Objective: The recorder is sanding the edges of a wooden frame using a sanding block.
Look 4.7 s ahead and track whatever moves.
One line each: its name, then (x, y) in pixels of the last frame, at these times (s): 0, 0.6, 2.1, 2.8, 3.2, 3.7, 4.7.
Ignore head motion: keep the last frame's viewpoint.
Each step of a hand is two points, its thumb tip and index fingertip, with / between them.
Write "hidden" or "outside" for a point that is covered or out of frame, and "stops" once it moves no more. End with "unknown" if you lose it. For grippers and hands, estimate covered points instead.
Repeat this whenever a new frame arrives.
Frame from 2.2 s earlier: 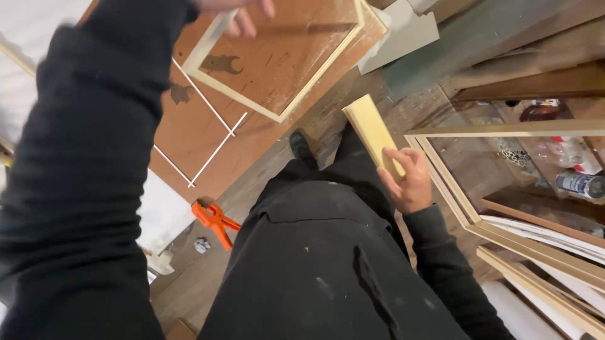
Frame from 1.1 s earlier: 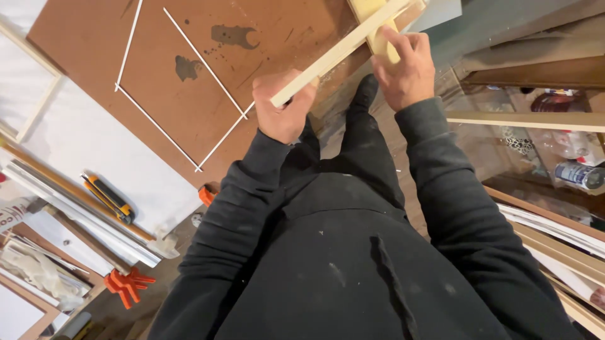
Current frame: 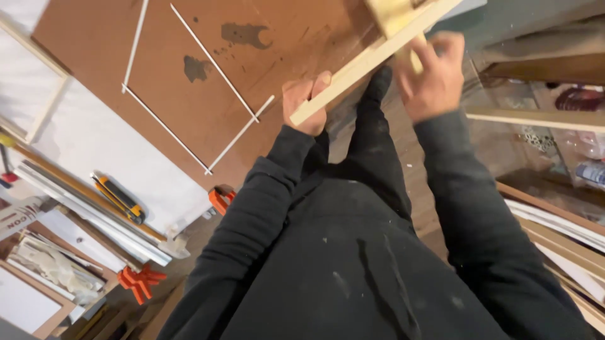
light wooden frame: (371, 59) (365, 62) (357, 58) (319, 38) (313, 43) (313, 41) (354, 64)
yellow sanding block: (397, 24) (312, 45) (404, 40) (329, 45) (361, 38) (340, 41) (410, 32)
left hand: (325, 75)/(323, 93) (321, 75)/(315, 98) (327, 78)/(327, 87) (307, 60)/(309, 82) (287, 35)/(288, 68) (280, 30)/(279, 64) (330, 79)/(314, 97)
right hand: (390, 67)/(397, 42) (347, 85)/(348, 66) (404, 81)/(406, 58) (357, 87)/(359, 61) (371, 77)/(374, 53) (354, 84)/(358, 56) (405, 47)/(413, 23)

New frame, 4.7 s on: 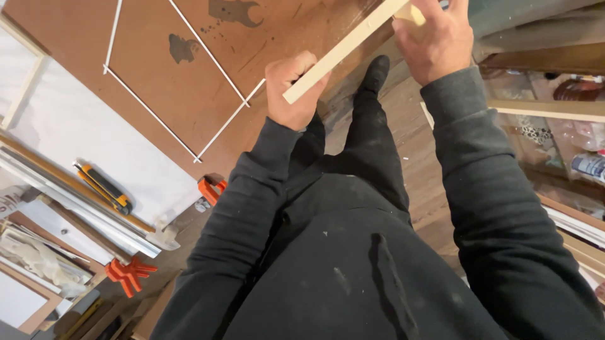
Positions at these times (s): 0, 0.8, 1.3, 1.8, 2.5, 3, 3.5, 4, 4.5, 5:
light wooden frame: (348, 45) (327, 38) (322, 33) (318, 32) (320, 31) (310, 31) (301, 26) (294, 23) (286, 20) (290, 30)
yellow sanding block: (408, 11) (350, 26) (320, 40) (323, 57) (340, 79) (412, 20) (396, 20) (389, 26) (331, 83) (327, 56)
left hand: (322, 61)/(306, 81) (314, 62)/(314, 68) (316, 54)/(312, 70) (311, 60)/(315, 67) (313, 48)/(312, 62) (301, 44)/(309, 43) outside/(247, 27) outside/(231, 23) outside/(227, 24) (274, 36)/(282, 66)
right hand: (403, 28)/(412, 2) (363, 59)/(369, 35) (351, 75)/(352, 56) (354, 93)/(351, 68) (352, 120)/(350, 95) (404, 46)/(411, 29) (390, 46)/(395, 16) (383, 56)/(392, 28) (353, 122)/(353, 99) (354, 88)/(354, 66)

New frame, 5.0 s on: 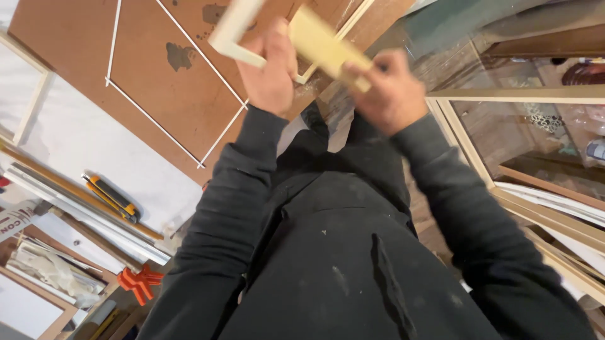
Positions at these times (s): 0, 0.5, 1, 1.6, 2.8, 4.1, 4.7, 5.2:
light wooden frame: (288, 24) (318, 29) (351, 44) (337, 40) (357, 36) (360, 36) (364, 27) outside
yellow sanding block: (327, 49) (373, 7) outside outside (374, 6) outside outside outside
left hand: (272, 30)/(282, 61) (303, 52)/(310, 56) (314, 117)/(291, 99) (344, 32)/(347, 26) (342, 36)/(349, 20) (340, 39)/(349, 18) (303, 78)/(301, 65) (283, 55)/(243, 19)
right hand: (356, 80)/(355, 57) (389, 44)/(391, 19) (400, 25)/outside (396, 45)/(398, 14) (401, 54)/(400, 22) (400, 8)/outside (399, 9)/outside (387, 41)/(392, 3)

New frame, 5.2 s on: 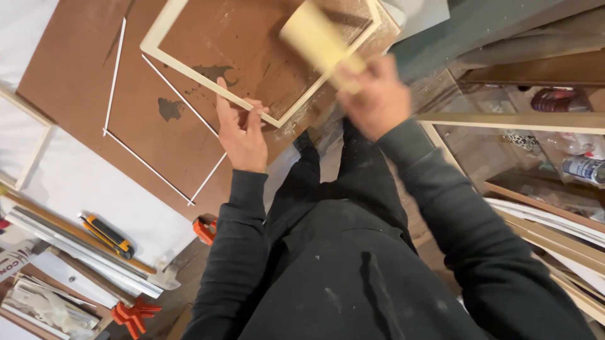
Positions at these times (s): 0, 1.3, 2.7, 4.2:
light wooden frame: (265, 42) (263, 46) (326, 82) (297, 80)
yellow sanding block: (321, 45) (333, 65) (289, 106) (373, 100)
left hand: (256, 106)/(217, 78) (251, 102)/(221, 76) (284, 134)/(284, 128) (288, 146)/(265, 112)
right hand: (348, 90)/(347, 61) (358, 110)/(350, 83) (326, 133)/(320, 113) (387, 140)/(396, 116)

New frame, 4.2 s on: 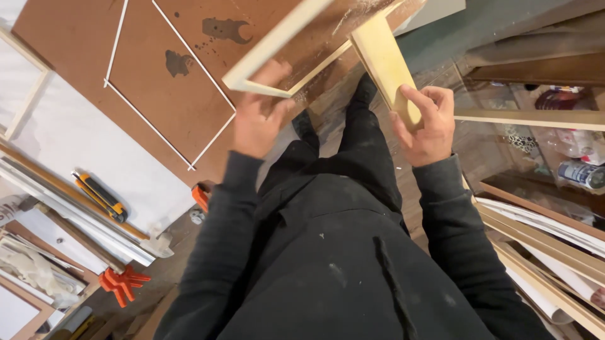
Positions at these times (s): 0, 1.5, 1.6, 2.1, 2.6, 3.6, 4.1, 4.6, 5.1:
light wooden frame: (312, 38) (332, 56) (352, 67) (359, 72) (377, 29) (308, 51) (285, 58) (336, 81) (365, 17)
yellow sanding block: (387, 71) (386, 57) (382, 53) (381, 51) (405, 102) (387, 125) (423, 115) (468, 79) outside
left hand: (295, 109)/(275, 70) (302, 103)/(267, 26) (262, 104)/(233, 42) (306, 100)/(304, 76) (306, 81)/(340, 16) (333, 66)/(367, 4) (189, 28)/(198, 40) (215, 73)/(208, 36) (225, 60)/(222, 42)
right hand: (396, 115)/(408, 88) (390, 96)/(400, 73) (389, 97)/(398, 72) (389, 98)/(398, 71) (410, 144)/(425, 123) (394, 160)/(403, 139) (418, 151)/(427, 123) (464, 100)/(453, 80) (502, 34)/outside

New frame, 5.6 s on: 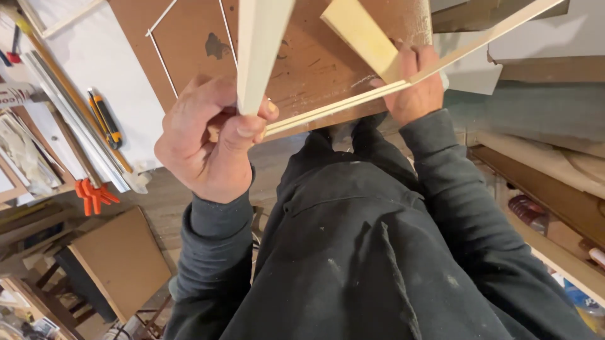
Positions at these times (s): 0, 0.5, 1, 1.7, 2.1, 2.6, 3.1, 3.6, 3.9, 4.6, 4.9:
light wooden frame: (364, 52) (378, 59) (325, 55) (331, 32) (282, 37) (269, 44) (286, 43) (296, 36) (327, 56) (354, 72) (359, 88)
left hand: (248, 115)/(245, 86) (277, 131)/(265, 110) (248, 99)/(241, 77) (267, 91)/(298, 64) (253, 100)/(274, 88) (169, 58)/(203, 41) (172, 37)/(207, 17) (198, 40)/(225, 25) (231, 54)/(252, 38) (267, 58)/(293, 46) (275, 64)/(300, 52)
right hand: (378, 84)/(408, 48) (315, 158)/(314, 141) (315, 131)/(308, 99) (317, 116)/(319, 105) (299, 143)/(295, 130) (355, 101)/(355, 85) (440, 59)/(415, 54) (414, 106)/(408, 89) (405, 125)/(403, 112) (423, 110)/(421, 99) (470, 41)/(475, 23)

